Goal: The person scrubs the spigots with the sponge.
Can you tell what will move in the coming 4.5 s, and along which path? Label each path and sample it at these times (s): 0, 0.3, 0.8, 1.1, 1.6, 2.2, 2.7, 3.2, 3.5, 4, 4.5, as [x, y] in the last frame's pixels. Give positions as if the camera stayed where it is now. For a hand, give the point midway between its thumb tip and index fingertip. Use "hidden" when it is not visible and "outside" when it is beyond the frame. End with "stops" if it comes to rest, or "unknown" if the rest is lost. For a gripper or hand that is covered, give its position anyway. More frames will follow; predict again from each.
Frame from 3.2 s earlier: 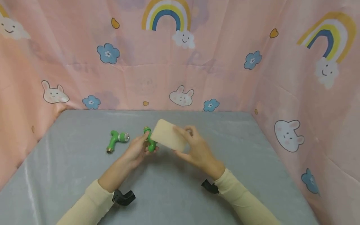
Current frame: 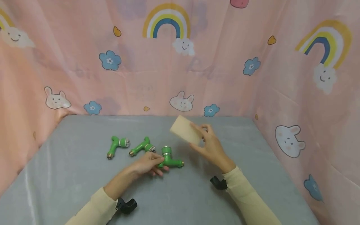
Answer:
beige sponge: [186, 130] [186, 131] [185, 132] [184, 132] [184, 132] [181, 134] [179, 138] [179, 138] [176, 137] [181, 130] [180, 133]
green spigot: [143, 146] [143, 146] [143, 146] [143, 146] [143, 146] [143, 146] [143, 146] [143, 142] [145, 137] [154, 135] [157, 136]
left hand: [172, 160] [169, 163] [166, 166] [165, 165] [158, 146] [145, 142] [142, 150] [142, 148] [144, 143] [155, 143] [157, 138]
right hand: [195, 133] [195, 134] [193, 134] [194, 135] [193, 134] [190, 137] [187, 140] [188, 141] [184, 141] [189, 135] [188, 137]

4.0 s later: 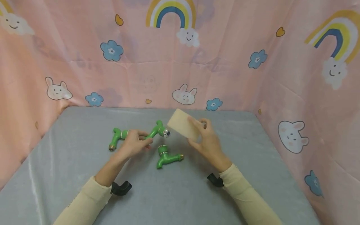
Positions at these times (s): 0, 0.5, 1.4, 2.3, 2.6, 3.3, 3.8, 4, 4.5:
beige sponge: [184, 124] [183, 127] [188, 123] [183, 127] [190, 125] [170, 138] [171, 136] [185, 127] [184, 126]
green spigot: [157, 129] [160, 131] [164, 135] [164, 137] [165, 137] [152, 133] [155, 128] [158, 128] [161, 131]
right hand: [191, 130] [191, 132] [195, 128] [194, 130] [197, 128] [182, 138] [183, 136] [192, 131] [193, 129]

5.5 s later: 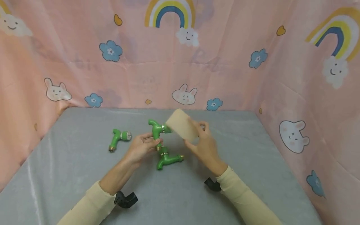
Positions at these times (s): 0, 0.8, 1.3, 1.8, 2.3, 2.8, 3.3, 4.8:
beige sponge: [182, 124] [174, 130] [176, 130] [175, 130] [174, 131] [172, 135] [177, 131] [178, 127]
green spigot: [157, 131] [162, 143] [161, 144] [162, 147] [158, 144] [163, 147] [161, 139] [164, 138]
left hand: [164, 137] [168, 139] [169, 139] [172, 140] [171, 143] [168, 146] [163, 139] [162, 138]
right hand: [191, 129] [186, 133] [188, 132] [188, 133] [188, 133] [186, 135] [187, 133] [189, 131]

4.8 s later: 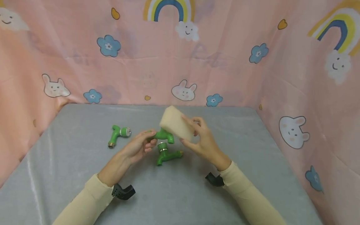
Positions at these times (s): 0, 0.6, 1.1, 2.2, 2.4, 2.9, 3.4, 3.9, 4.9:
beige sponge: [177, 124] [182, 120] [185, 120] [183, 121] [188, 117] [188, 118] [186, 121] [181, 122] [179, 125]
green spigot: [163, 135] [163, 132] [163, 131] [160, 123] [157, 121] [160, 126] [160, 128] [159, 131] [158, 132]
left hand: [161, 135] [160, 135] [162, 134] [162, 128] [160, 126] [162, 132] [162, 134] stops
right hand: [188, 127] [191, 124] [193, 123] [192, 125] [196, 121] [196, 122] [195, 124] [192, 126] [189, 127]

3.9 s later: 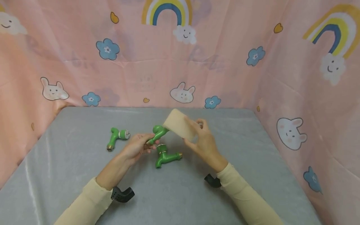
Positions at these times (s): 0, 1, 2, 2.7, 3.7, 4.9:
beige sponge: [180, 124] [178, 127] [176, 131] [186, 123] [179, 129] [181, 126]
green spigot: [158, 133] [156, 135] [162, 143] [162, 138] [157, 139] [164, 139]
left hand: [162, 137] [163, 138] [165, 143] [164, 140] [160, 129] [169, 137]

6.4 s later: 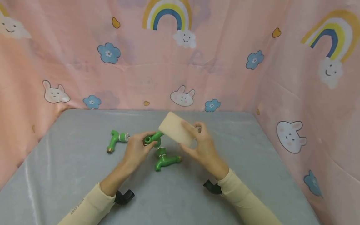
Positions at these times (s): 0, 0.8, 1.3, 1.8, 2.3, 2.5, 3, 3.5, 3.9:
beige sponge: [177, 129] [181, 130] [180, 127] [176, 128] [174, 129] [181, 125] [186, 126] [183, 129] [171, 135]
left hand: [163, 138] [164, 137] [161, 135] [160, 133] [157, 132] [157, 129] [167, 137] [167, 141] [167, 141]
right hand: [186, 133] [189, 132] [190, 130] [186, 131] [186, 132] [190, 129] [194, 128] [191, 131] [181, 137]

